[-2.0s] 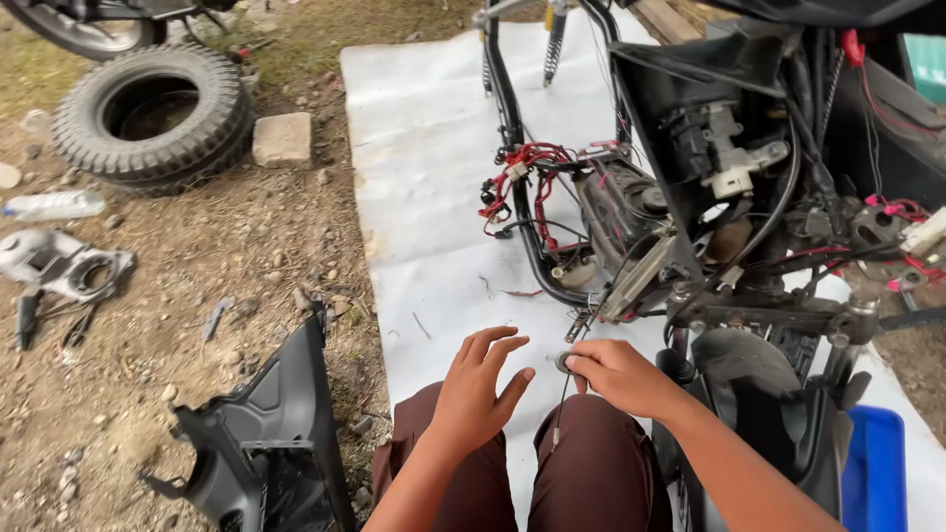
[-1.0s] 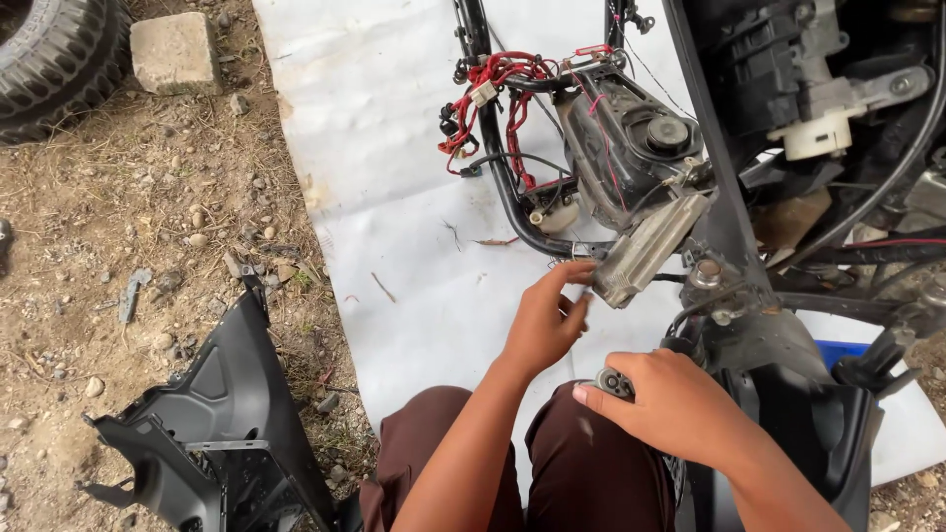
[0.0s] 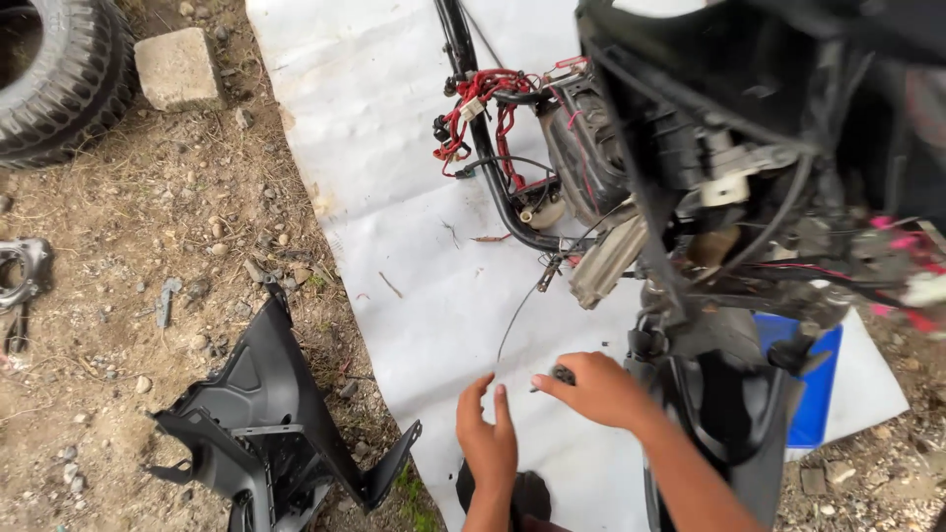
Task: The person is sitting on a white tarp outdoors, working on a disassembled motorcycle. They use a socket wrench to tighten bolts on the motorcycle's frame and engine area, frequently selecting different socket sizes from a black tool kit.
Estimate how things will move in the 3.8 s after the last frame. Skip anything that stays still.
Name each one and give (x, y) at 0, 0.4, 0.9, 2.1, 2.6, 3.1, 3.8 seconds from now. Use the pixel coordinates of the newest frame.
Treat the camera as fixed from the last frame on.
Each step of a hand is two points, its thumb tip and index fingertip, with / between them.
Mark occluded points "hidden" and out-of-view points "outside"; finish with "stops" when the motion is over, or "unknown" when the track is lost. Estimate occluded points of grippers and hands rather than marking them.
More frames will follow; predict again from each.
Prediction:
ratchet wrench with red and black handle: (562, 375) outside outside outside outside outside hidden
left hand: (499, 385)/(492, 377) outside/(509, 529) outside outside outside outside outside
right hand: (535, 383)/(578, 392) outside outside outside outside outside outside

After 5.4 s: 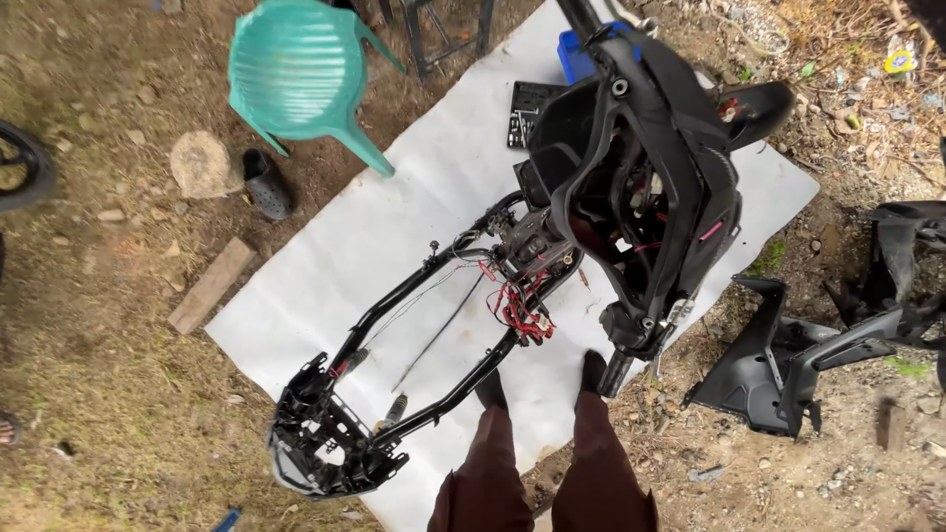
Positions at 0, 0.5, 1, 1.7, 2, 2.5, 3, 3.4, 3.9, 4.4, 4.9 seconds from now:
ratchet wrench with red and black handle: hidden (616, 326) (585, 266) (557, 250) (557, 251) (528, 225) stops
right hand: (651, 527)/(648, 503) (606, 325)/(611, 321) (580, 266)/(579, 260) (555, 248)/(543, 246) (554, 242)/(544, 242) (596, 241)/(596, 249) (559, 206)/(593, 202) (549, 220)/(594, 195) (551, 236)/(583, 200) (551, 235)/(570, 211) (551, 218)/(593, 191)

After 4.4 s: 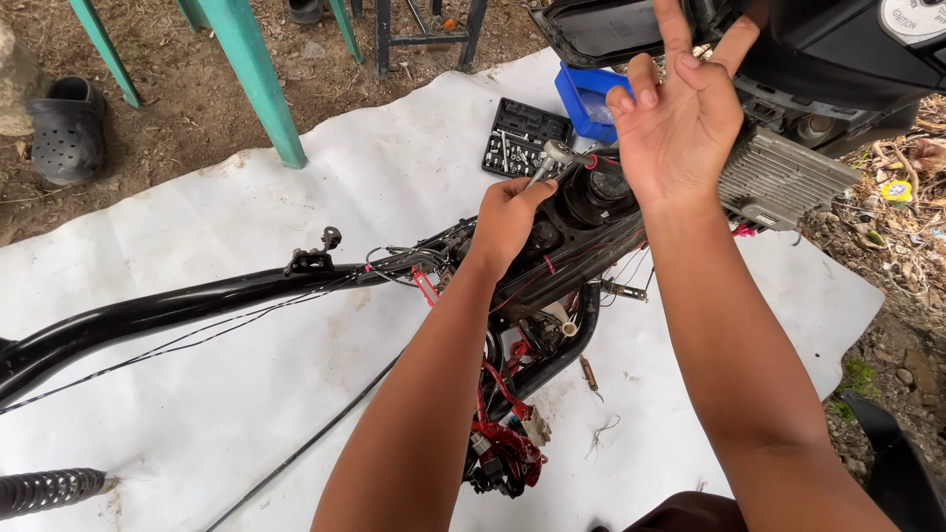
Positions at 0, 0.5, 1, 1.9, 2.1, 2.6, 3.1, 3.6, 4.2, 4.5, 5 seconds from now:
ratchet wrench with red and black handle: (565, 154) (569, 157) (565, 157) (562, 157) (558, 154) (562, 161) (565, 161) (588, 150) (545, 118) (489, 109) (578, 143)
metal latch with black cable: (682, 156) (682, 156) (682, 156) (682, 156) (682, 156) (691, 153) (710, 172) (709, 193) (605, 185) (568, 167) (658, 200)
left hand: (550, 183)/(545, 211) (553, 185)/(551, 210) (550, 184)/(550, 209) (548, 183)/(550, 206) (543, 181)/(541, 205) (545, 187)/(545, 209) (548, 185)/(545, 208) (570, 179)/(535, 202) (598, 177)/(599, 177) (557, 157)/(557, 156) (600, 207)/(598, 221)
right hand: (679, 61)/(733, 8) (649, 76)/(752, 23) (669, 66)/(753, 5) (737, 125)/(748, 78) (749, 139)/(740, 121) (693, 154)/(696, 124) (712, 178)/(706, 155) (713, 188)/(698, 156) (649, 178)/(634, 168) (588, 225)/(580, 204) (680, 233)/(667, 217)

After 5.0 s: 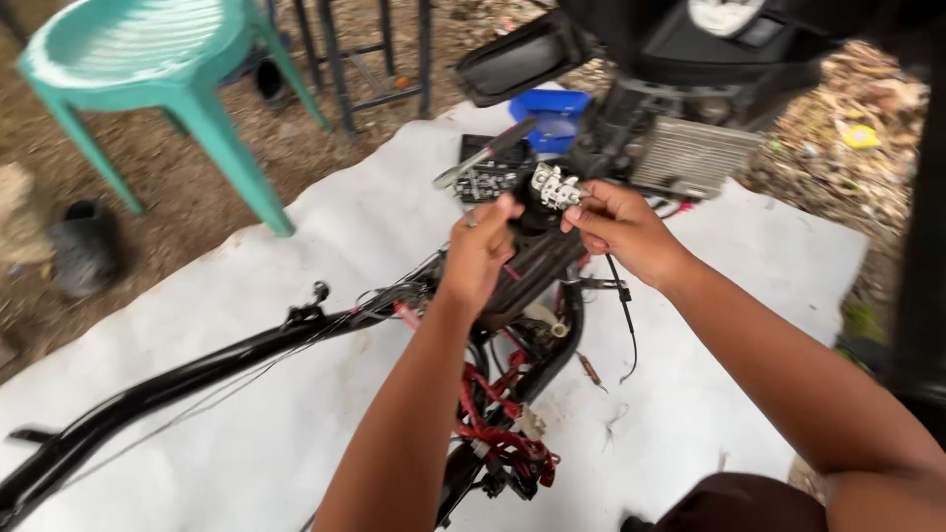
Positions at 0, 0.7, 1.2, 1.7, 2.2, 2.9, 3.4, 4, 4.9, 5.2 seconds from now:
ratchet wrench with red and black handle: (476, 157) (616, 334) (643, 362) (655, 373) (539, 298) (478, 257) (461, 258) (439, 241) (413, 219) (404, 208)
metal latch with black cable: (556, 189) (731, 269) (759, 344) (766, 373) (766, 373) (766, 373) (766, 373) hidden hidden hidden
left hand: (507, 205)/(512, 217) (597, 338)/(565, 368) (628, 369)/(595, 396) (634, 377)/(599, 396) (521, 310)/(526, 316) (438, 228)/(445, 259) (429, 255)/(430, 252) (330, 271)/(322, 266) (235, 337)/(204, 332) (232, 327)/(206, 314)
right hand: (576, 213)/(565, 202) (735, 292)/(727, 285) (744, 354)/(742, 351) (707, 351)/(713, 336) (558, 315)/(540, 295) (481, 248)/(456, 243) (465, 243)/(446, 241) (455, 229)/(432, 224) (426, 185)/(409, 193) (421, 181)/(402, 190)

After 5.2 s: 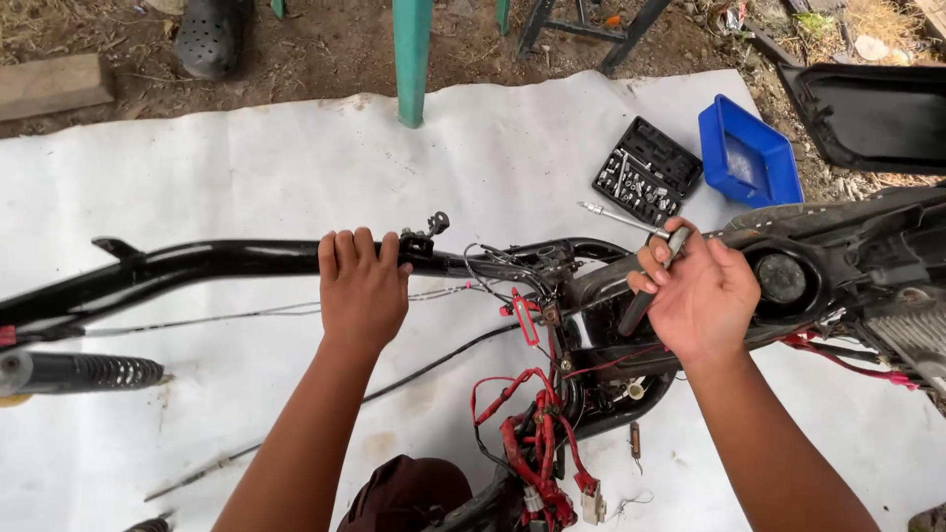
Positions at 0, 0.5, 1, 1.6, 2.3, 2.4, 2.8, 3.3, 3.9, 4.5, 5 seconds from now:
ratchet wrench with red and black handle: (668, 251) (675, 254) (702, 271) (696, 327) (705, 312) (709, 314) (710, 309) (712, 258) (781, 261) (735, 321) (692, 309)
black socket set case: (647, 174) (647, 174) (647, 174) (666, 170) (606, 177) stops
steel socket extension bar: (621, 173) (621, 173) (621, 173) (621, 173) (621, 173) (621, 173) (621, 173) (628, 178) (644, 189) (679, 256) (665, 242)
left hand: (404, 266)/(386, 241) (453, 255)/(432, 252) (598, 210)/(592, 208) (608, 219)/(619, 197) (566, 242)/(569, 241) (575, 242)/(576, 238) (584, 235)/(595, 232) (619, 199)/(633, 190) (636, 142)/(628, 129) (672, 200)/(664, 193) (661, 219)/(688, 196)
right hand: (717, 239)/(676, 229) (721, 248)/(676, 238) (732, 271)/(699, 265) (698, 332)/(690, 326) (706, 324)/(696, 310) (707, 325)/(699, 309) (710, 316)/(699, 301) (742, 271)/(702, 249) (857, 285)/(790, 264) (727, 307)/(713, 311) (700, 294)/(682, 308)

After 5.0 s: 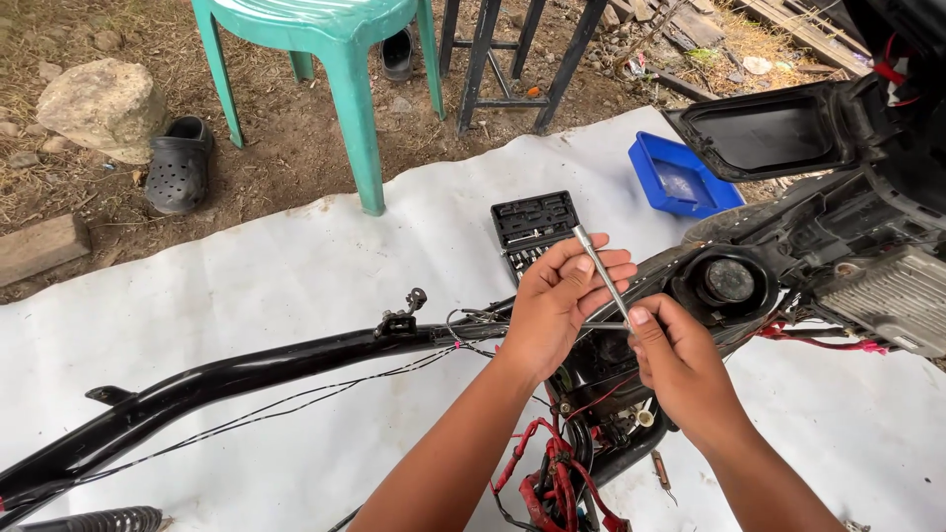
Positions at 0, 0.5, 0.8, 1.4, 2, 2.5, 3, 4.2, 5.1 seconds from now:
ratchet wrench with red and black handle: (633, 328) (620, 333) (665, 299) (678, 271) (663, 267) (701, 310) (689, 332) (695, 265) (632, 225)
steel socket extension bar: (603, 273) (589, 289) (540, 247) hidden hidden hidden hidden hidden hidden
left hand: (584, 257)/(601, 234) (582, 260)/(583, 253) (542, 240)/(546, 225) (541, 277)/(538, 264) (596, 210)/(601, 212) (627, 287)/(622, 269) (637, 324)/(622, 297) (571, 231)/(560, 235) (544, 278)/(546, 271)
right hand: (635, 314)/(625, 329) (625, 313)/(616, 334) (686, 291)/(661, 287) (699, 272)/(679, 256) (685, 263)/(663, 252) (717, 297)/(688, 286) (687, 325)/(669, 346) (689, 235)/(655, 235) (633, 245)/(609, 223)

